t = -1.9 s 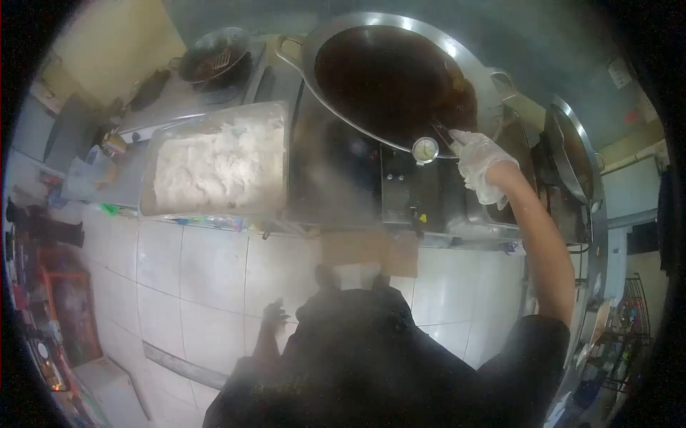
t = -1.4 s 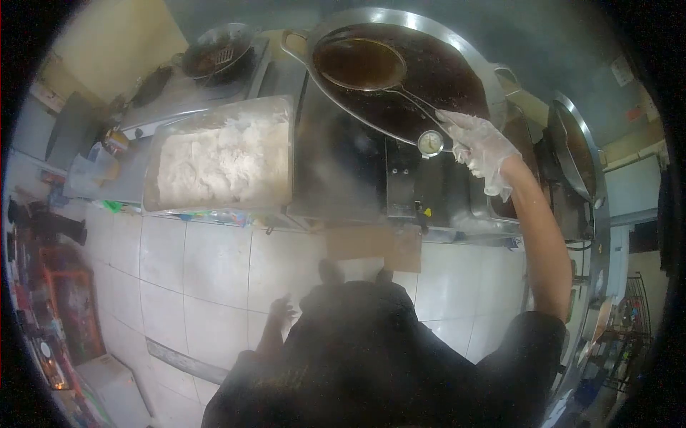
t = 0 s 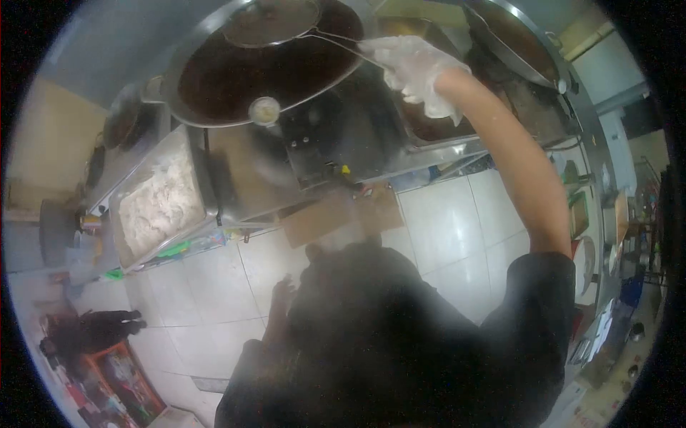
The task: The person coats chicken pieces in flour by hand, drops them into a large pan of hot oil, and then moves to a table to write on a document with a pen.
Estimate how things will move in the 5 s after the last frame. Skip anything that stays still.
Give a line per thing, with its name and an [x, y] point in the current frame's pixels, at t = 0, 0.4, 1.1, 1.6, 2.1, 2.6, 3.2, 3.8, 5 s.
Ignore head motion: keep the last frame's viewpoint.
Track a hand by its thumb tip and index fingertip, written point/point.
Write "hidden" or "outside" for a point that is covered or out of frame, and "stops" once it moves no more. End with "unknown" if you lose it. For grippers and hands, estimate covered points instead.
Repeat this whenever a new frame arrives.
long-handled wire mesh skimmer: [273, 21] [444, 21] [427, 95] [415, 98] [336, 114] stops
bunch of flour-coated chicken pieces: hidden hidden hidden hidden hidden hidden [152, 209] [129, 200] [146, 206]
left hand: [289, 276]/[289, 278] [307, 263]/[307, 268] [302, 279]/[302, 286] [276, 315]/[281, 319] [131, 278]/[127, 266] [127, 236]/[126, 231] [129, 221]/[129, 213] [137, 205]/[140, 197] [143, 213]/[144, 202]
right hand: [383, 59]/[368, 57] [520, 130]/[515, 110] [506, 168]/[509, 158] [471, 150]/[482, 147] [158, 243]/[157, 230] [127, 221]/[132, 221] [147, 195]/[154, 191] [125, 197]/[131, 190] [143, 204]/[148, 198]

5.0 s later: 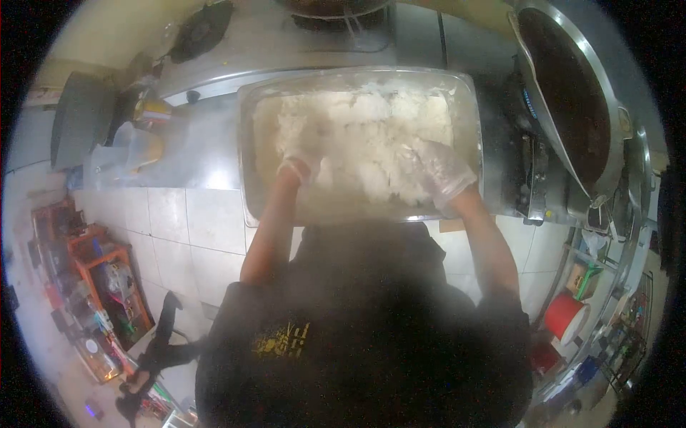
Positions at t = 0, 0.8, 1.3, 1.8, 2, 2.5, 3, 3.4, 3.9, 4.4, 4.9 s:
bunch of flour-coated chicken pieces: [411, 160] [424, 165] [424, 159] [407, 169] [398, 170] [400, 173] [433, 170] [432, 165] [437, 168] [436, 168] [424, 156]
left hand: [329, 141]/[330, 123] [357, 115]/[362, 103] [343, 151]/[338, 136] [383, 160]/[392, 147] [397, 175]/[404, 165] [370, 128]/[375, 122] [349, 124]/[342, 116] [327, 138]/[329, 132] [390, 148]/[402, 135] [369, 119]/[374, 108] [376, 126]/[375, 117]
right hand: [416, 158]/[410, 148] [447, 165]/[450, 168] [431, 162]/[436, 153] [410, 160]/[416, 157] [402, 174]/[417, 171] [403, 178]/[411, 172] [430, 171]/[437, 170] [436, 180]/[442, 176] [441, 171]/[447, 175] [439, 173]/[439, 169] [432, 160]/[422, 156]

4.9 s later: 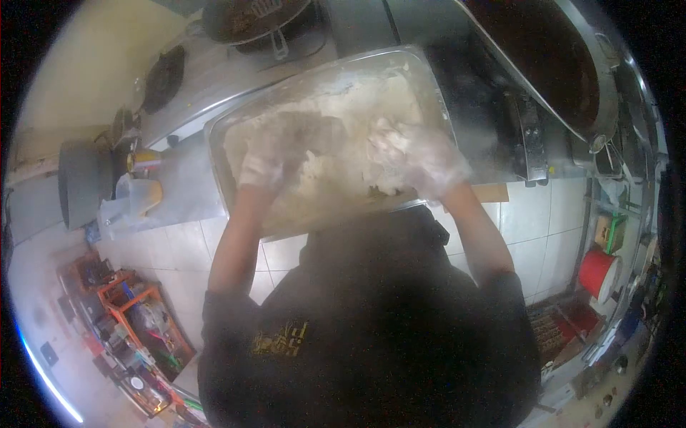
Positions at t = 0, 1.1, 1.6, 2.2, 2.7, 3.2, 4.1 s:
bunch of flour-coated chicken pieces: [386, 142] [349, 105] [576, 6] [539, 33] [538, 34] [538, 34] hidden
left hand: [311, 130]/[312, 120] [273, 91]/[288, 57] unknown
right hand: [382, 146]/[375, 144] [341, 66]/[345, 79] unknown

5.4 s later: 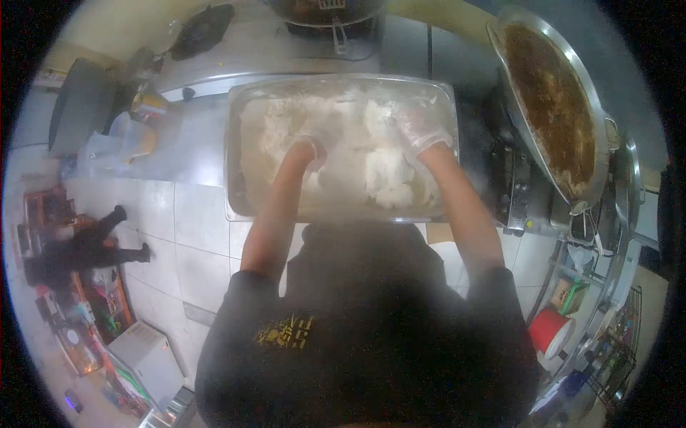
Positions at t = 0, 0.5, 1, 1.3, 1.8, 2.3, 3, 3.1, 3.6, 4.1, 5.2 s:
bunch of flour-coated chicken pieces: [399, 131] [407, 140] [378, 154] [346, 169] [383, 151] [396, 166] [401, 166] [400, 166] [402, 167] [403, 171] [403, 173]
left hand: [342, 136]/[348, 121] [331, 168]/[337, 150] [316, 163]/[318, 132] [330, 144]/[337, 126] [292, 122]/[287, 106] [298, 140]/[295, 116] [276, 151]/[278, 135] [276, 152]/[276, 136] [301, 159]/[296, 151] [319, 147]/[314, 142] [328, 139]/[314, 132]
right hand: [389, 120]/[398, 113] [403, 114]/[404, 113] [362, 141]/[364, 120] [347, 171]/[349, 144] [384, 145]/[385, 136] [396, 157]/[394, 156] [405, 154]/[407, 149] [405, 154]/[408, 150] [404, 154]/[408, 154] [413, 174]/[412, 157] [408, 164]/[417, 148]

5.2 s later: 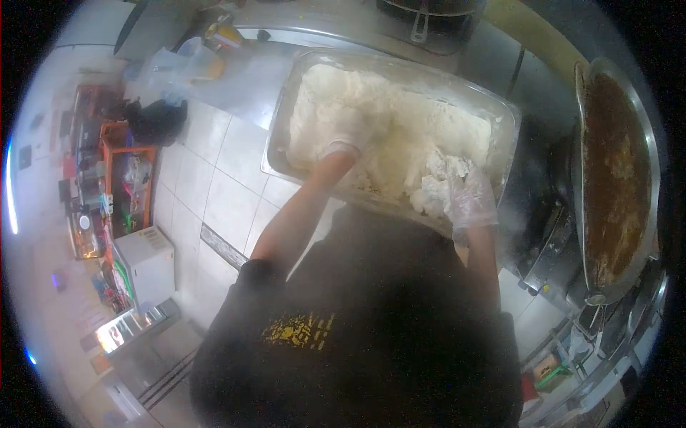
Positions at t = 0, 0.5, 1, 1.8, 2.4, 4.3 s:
bunch of flour-coated chicken pieces: [443, 182] [443, 178] [440, 180] [441, 173] [445, 155] [614, 218]
left hand: [382, 121]/[372, 109] [363, 105]/[360, 83] [325, 114]/[331, 96] [338, 129]/[346, 118] [390, 127]/[396, 122] unknown
right hand: [451, 175]/[467, 163] [450, 171]/[462, 166] [445, 170]/[459, 164] [449, 168]/[456, 162] [457, 141]/[456, 134] unknown

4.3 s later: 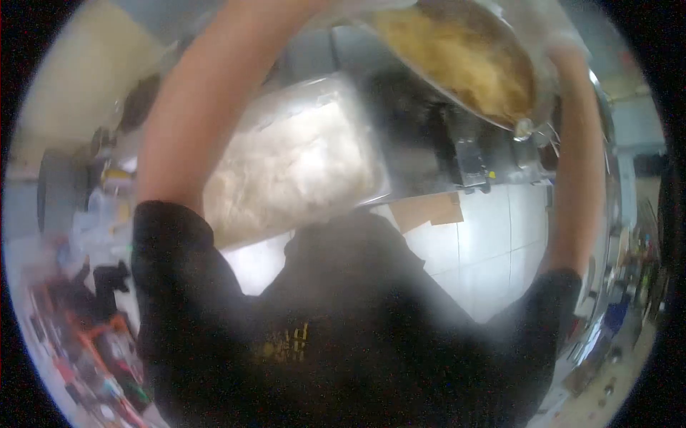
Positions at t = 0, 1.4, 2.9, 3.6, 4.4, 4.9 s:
bunch of flour-coated chicken pieces: hidden hidden [311, 182] [296, 175] [313, 146] [325, 144]

